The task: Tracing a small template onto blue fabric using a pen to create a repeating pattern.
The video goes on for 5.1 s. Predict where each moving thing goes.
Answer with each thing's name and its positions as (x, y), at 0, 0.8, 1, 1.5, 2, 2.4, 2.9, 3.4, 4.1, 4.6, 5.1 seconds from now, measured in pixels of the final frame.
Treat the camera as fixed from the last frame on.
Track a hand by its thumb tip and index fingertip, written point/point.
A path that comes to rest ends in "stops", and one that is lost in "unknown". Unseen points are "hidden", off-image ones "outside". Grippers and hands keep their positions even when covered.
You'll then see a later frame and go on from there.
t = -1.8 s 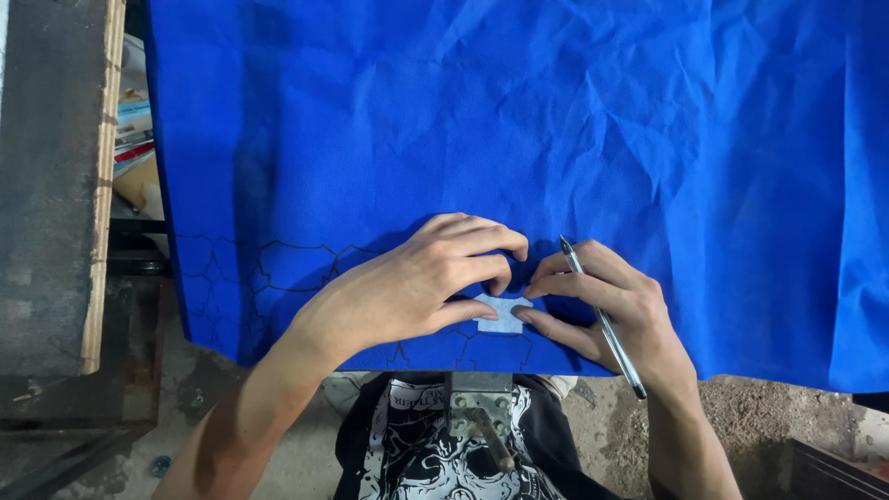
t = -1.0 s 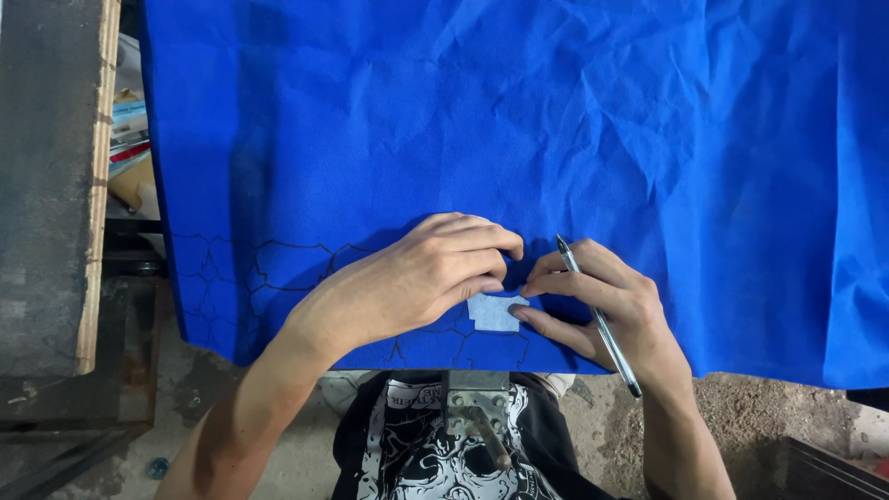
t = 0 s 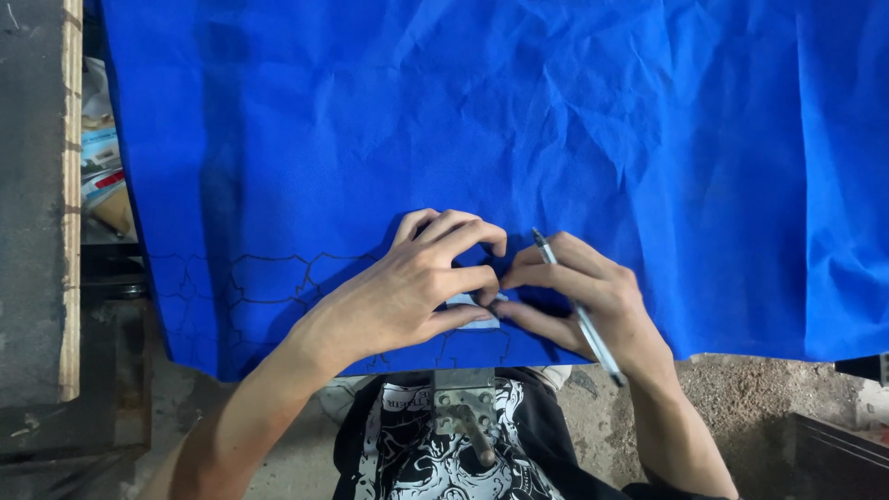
clear ballpoint pen with black ends: (578, 307) (604, 323) (597, 324) stops
left hand: (489, 311)/(483, 298) (488, 315)/(489, 306) (487, 313)/(488, 304) (494, 315)/(491, 317) stops
right hand: (496, 311)/(505, 285) (520, 320)/(529, 325) (511, 324)/(526, 326) (512, 324)/(528, 328) (511, 321)/(529, 328) (511, 322)/(525, 328) (513, 316)/(534, 326) stops

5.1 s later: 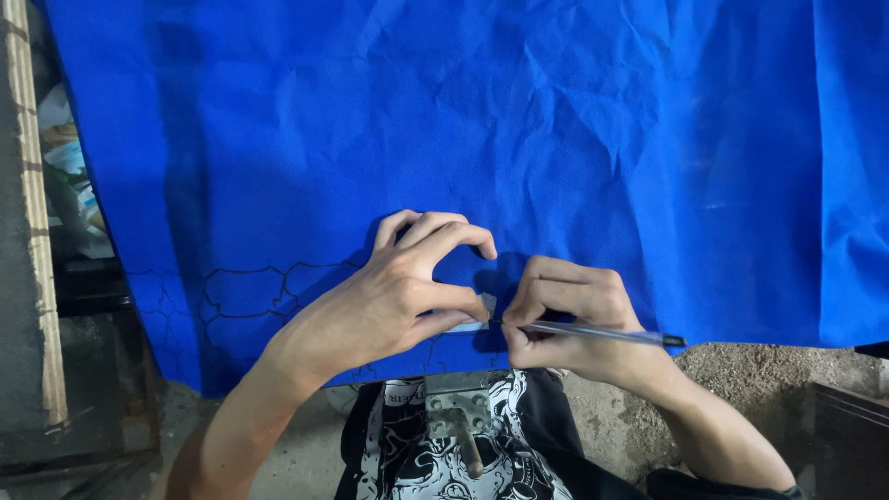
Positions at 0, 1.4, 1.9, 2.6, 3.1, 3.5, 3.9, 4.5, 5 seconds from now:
clear ballpoint pen with black ends: (589, 331) (592, 329) (591, 330) (598, 322) (598, 319) (594, 324) (625, 299) (617, 306) (586, 296)
small pale template: (468, 315) (468, 315) (467, 315) (468, 314) (467, 315) (467, 314) (469, 314) (477, 294) (459, 290)
left hand: (475, 316)/(473, 324) (475, 317)/(476, 324) (477, 316)/(475, 326) (475, 321)/(476, 327) (475, 319)/(476, 327) (475, 319)/(475, 327) (476, 325)/(476, 325) (484, 309)/(482, 315) (463, 311)/(480, 301)
right hand: (501, 319)/(526, 333) (504, 320)/(527, 334) (503, 318)/(526, 334) (508, 304)/(539, 320) (509, 301)/(532, 314) (505, 311)/(533, 326) (532, 281)/(553, 289) (522, 295)/(537, 300) (501, 284)/(515, 287)

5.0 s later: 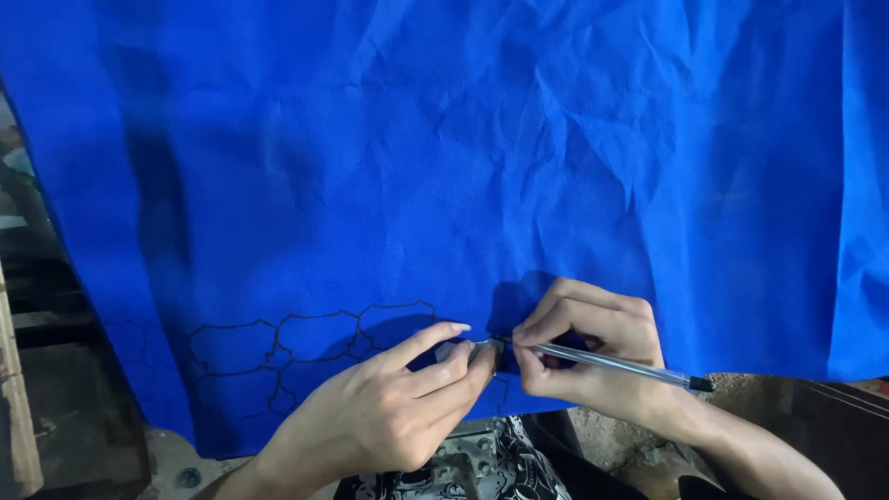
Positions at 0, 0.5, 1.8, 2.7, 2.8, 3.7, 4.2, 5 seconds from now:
clear ballpoint pen with black ends: (601, 361) (601, 360) (607, 367) (610, 370) (613, 373) (596, 362) (580, 366) (590, 372)
left hand: (471, 381)/(488, 362) (468, 380)/(488, 354) (470, 373)/(491, 355) (466, 374)/(494, 353) (469, 371)/(492, 352) (465, 403)/(486, 368) stops
right hand: (509, 341)/(526, 348) (506, 342)/(522, 348) (512, 340)/(537, 357) (514, 341)/(539, 359) (516, 339)/(540, 360) (499, 345)/(518, 354) (488, 341)/(507, 354) (499, 337)/(514, 356)

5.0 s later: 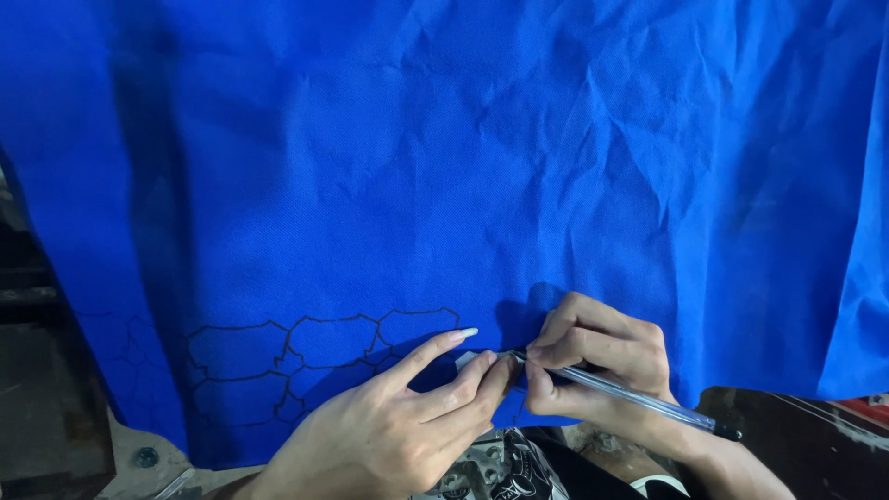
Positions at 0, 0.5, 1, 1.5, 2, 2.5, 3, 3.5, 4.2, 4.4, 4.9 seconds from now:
clear ballpoint pen with black ends: (625, 393) (625, 396) (627, 395) (631, 391) (634, 397) (656, 376) (614, 388) (611, 388) (609, 388) (623, 381) (607, 359)
small pale template: (486, 364) (486, 364) (488, 363) (489, 365) (490, 365) (493, 370) (497, 378) (497, 382) (496, 393) (497, 389) (490, 381)
left hand: (495, 422)/(503, 382) (495, 422)/(502, 380) (495, 423)/(505, 381) (498, 425)/(503, 391) (497, 427)/(504, 388) (493, 424)/(517, 382) (489, 428)/(519, 393) (479, 434)/(518, 395) (480, 450)/(497, 402) (475, 448)/(492, 398) (474, 441)/(483, 397)
right hand: (527, 349)/(544, 371) (527, 345)/(547, 369) (527, 345)/(548, 366) (530, 347)/(548, 366) (531, 348)/(553, 368) (550, 341)/(576, 355) (528, 368)/(541, 351) (526, 377)/(538, 358) (523, 373)/(536, 357) (543, 359)/(538, 332) (518, 348)/(536, 379)

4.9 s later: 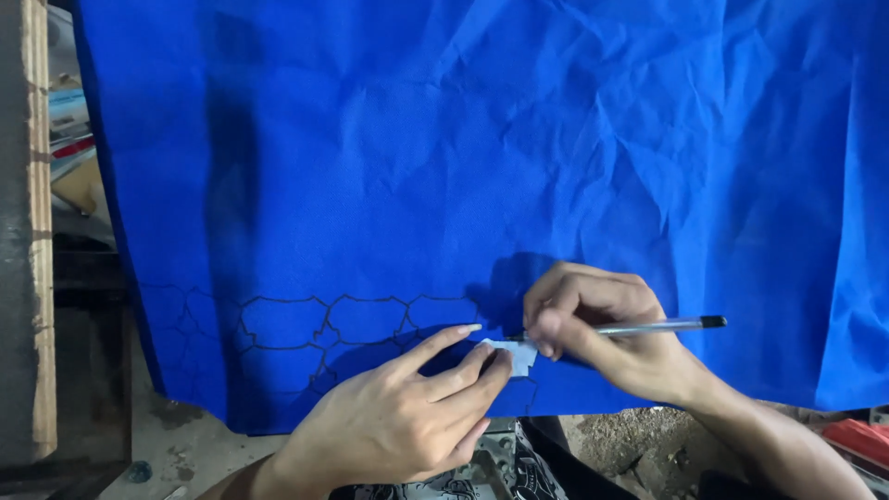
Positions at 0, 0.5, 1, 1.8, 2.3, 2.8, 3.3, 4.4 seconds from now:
clear ballpoint pen with black ends: (617, 329) (611, 349) (612, 351) (614, 356) (605, 353) (623, 356) (617, 353) (624, 357)
right hand: (539, 318)/(553, 351) (517, 344)/(535, 344) (518, 343)/(539, 348) (519, 343)/(544, 352) (516, 346)/(532, 350) (523, 345)/(551, 352) stops

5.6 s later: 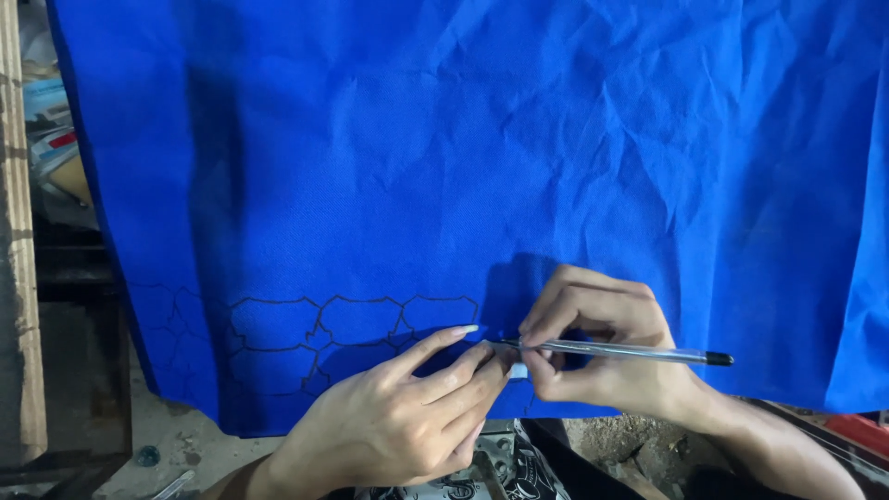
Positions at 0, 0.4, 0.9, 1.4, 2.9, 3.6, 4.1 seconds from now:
clear ballpoint pen with black ends: (615, 350) (596, 355) (597, 355) (600, 358) (608, 355) (607, 359) (620, 366)
right hand: (516, 351)/(533, 346) (499, 349)/(514, 347) (498, 347)/(521, 350) (499, 348)/(525, 353) (507, 345)/(538, 353) stops

